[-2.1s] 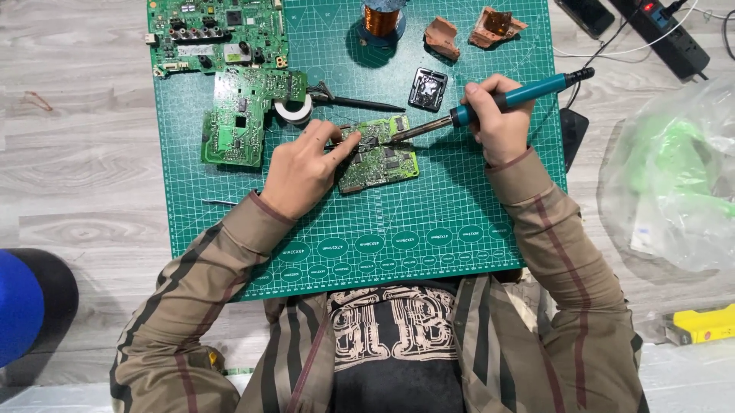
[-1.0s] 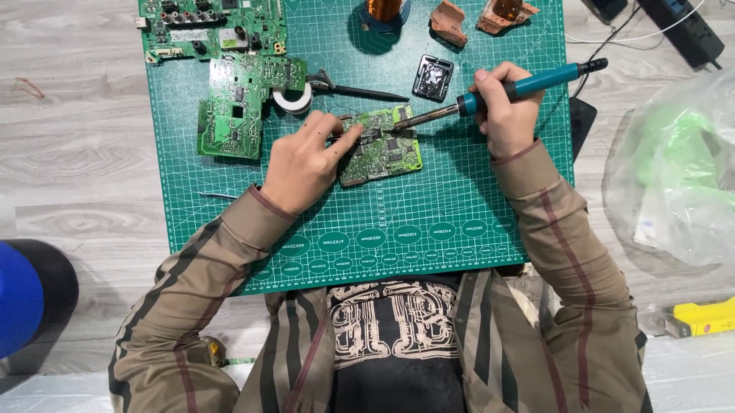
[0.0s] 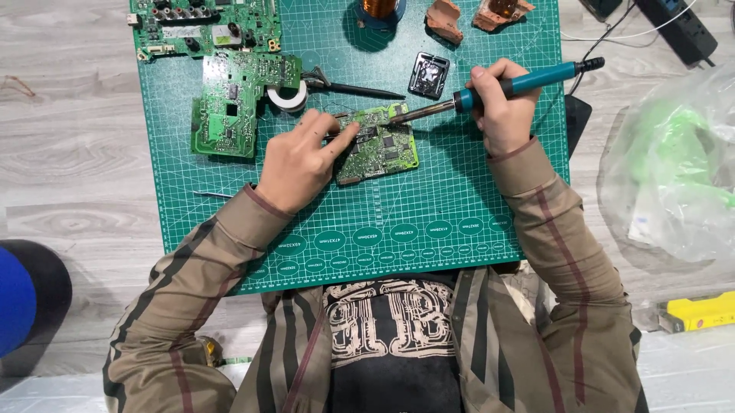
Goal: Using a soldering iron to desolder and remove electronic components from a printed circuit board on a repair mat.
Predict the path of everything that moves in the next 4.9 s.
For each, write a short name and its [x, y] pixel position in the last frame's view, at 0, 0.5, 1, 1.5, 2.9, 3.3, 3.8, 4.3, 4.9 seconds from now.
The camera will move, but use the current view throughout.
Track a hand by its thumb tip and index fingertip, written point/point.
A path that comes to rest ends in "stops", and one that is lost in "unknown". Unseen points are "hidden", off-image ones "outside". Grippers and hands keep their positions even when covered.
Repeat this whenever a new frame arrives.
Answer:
teal soldering iron: [490, 92] [491, 93] [501, 89] [527, 83] [523, 83] [518, 91] [531, 88] [512, 102] [514, 101]
thin metal tweezers: hidden hidden hidden hidden hidden [342, 135] [355, 145] [364, 159] hidden
left hand: [330, 137]/[354, 125] [330, 136]/[354, 123] [332, 137]/[353, 123] [331, 137]/[351, 120] [330, 137]/[352, 121] [330, 129]/[341, 118] [342, 148]/[349, 131] [349, 164]/[357, 147] [357, 173]/[368, 153]
right hand: [477, 71]/[483, 88] [478, 71]/[482, 88] [490, 65]/[493, 85] [528, 51]/[524, 72] [521, 53]/[518, 74] [512, 65]/[509, 83] [524, 59]/[523, 75] [499, 79]/[503, 95] [503, 75]/[508, 91]

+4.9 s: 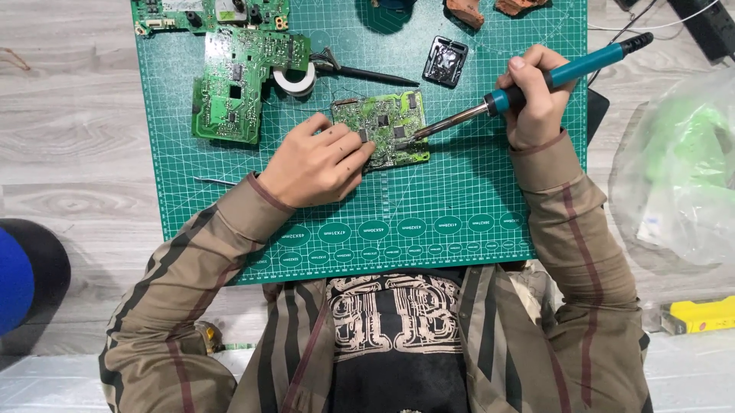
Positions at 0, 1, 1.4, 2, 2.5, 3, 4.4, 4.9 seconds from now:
teal soldering iron: [528, 88] [546, 100] [510, 169] [440, 205] [433, 207] stops
small green rectangular circuit board: [381, 132] [374, 107] [373, 98] stops
black pen-shaped tool: [373, 77] [373, 60] [369, 46] [368, 51] stops
left hand: [360, 163]/[373, 141] [355, 150]/[364, 130] [359, 134]/[364, 128] [362, 137]/[368, 129] [362, 138]/[366, 131] [362, 138]/[366, 131] [360, 139]/[365, 131] [353, 134]/[364, 129]
right hand: [518, 61]/[522, 77] [560, 69]/[554, 79] [525, 166]/[504, 150] [443, 224]/[433, 215] [436, 223]/[426, 216] stops

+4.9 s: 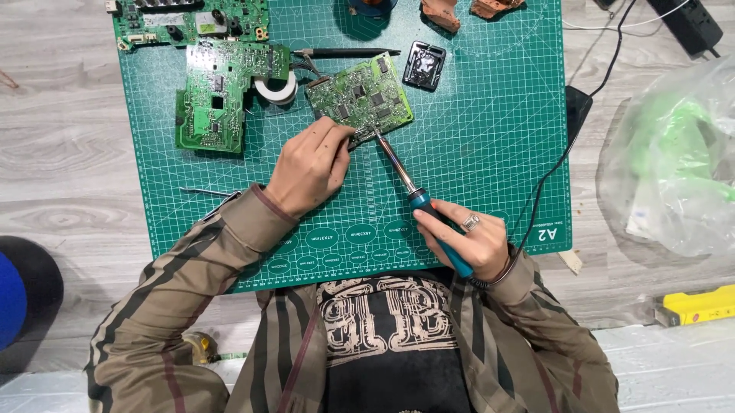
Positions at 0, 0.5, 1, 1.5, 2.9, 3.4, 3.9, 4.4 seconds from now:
black pen-shaped tool: [350, 53] [348, 56] [341, 66] stops

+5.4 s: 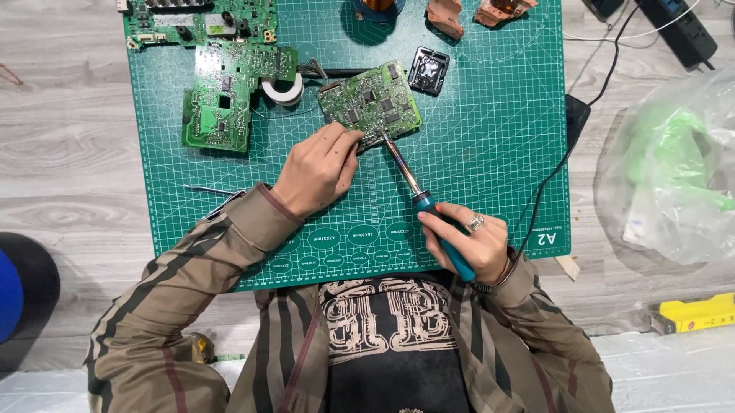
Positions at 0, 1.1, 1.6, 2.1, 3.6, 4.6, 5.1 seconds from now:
teal soldering iron: [426, 205] [427, 205] [427, 205] [428, 205] [429, 207] [465, 207] [592, 27]
left hand: [351, 139]/[360, 134] [352, 138]/[363, 134] [353, 139]/[363, 134] [352, 138]/[362, 134] [355, 144]/[361, 134] [352, 139]/[358, 132] [354, 155]/[361, 136]
right hand: [432, 224]/[425, 218] [432, 225]/[424, 218] [432, 225]/[425, 218] [433, 226]/[426, 218] [431, 226]/[424, 216] [465, 221]/[459, 210] [620, 9]/[613, 10]

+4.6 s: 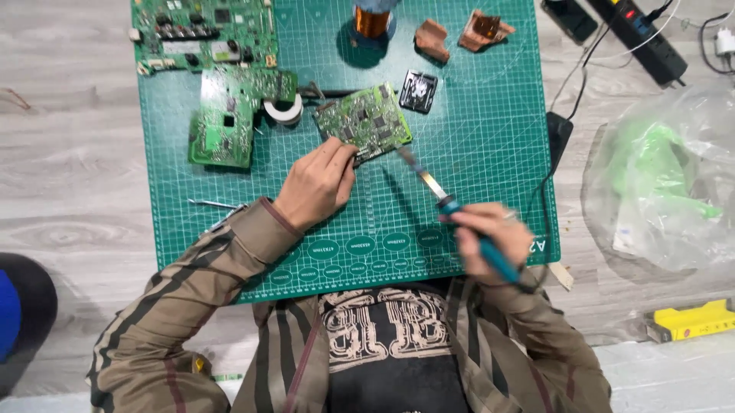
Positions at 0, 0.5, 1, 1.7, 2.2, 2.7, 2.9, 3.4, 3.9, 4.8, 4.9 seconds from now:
teal soldering iron: [456, 215] [557, 54] [558, 62] [561, 59] [507, 87] [484, 100] [476, 103] [471, 106] stops
small green rectangular circuit board: [363, 124] [373, 134] [390, 138] [390, 138] [364, 133] stops
thin metal tweezers: [362, 150] [364, 157] [409, 89] [407, 86] [366, 149] stops
left hand: [349, 155]/[354, 148] [351, 169]/[358, 151] [397, 96]/[405, 87] [395, 91]/[398, 84] [350, 154]/[360, 140] [346, 146]/[360, 135] [349, 147]/[360, 138] [346, 145]/[359, 136] stops
right hand: [456, 227]/[450, 217] [579, 39]/[573, 39] [584, 50]/[572, 54] [587, 49]/[567, 59] [515, 64]/[515, 74] [484, 79]/[485, 92] [476, 81]/[479, 96] [470, 85]/[475, 96] [466, 88]/[473, 99] stops

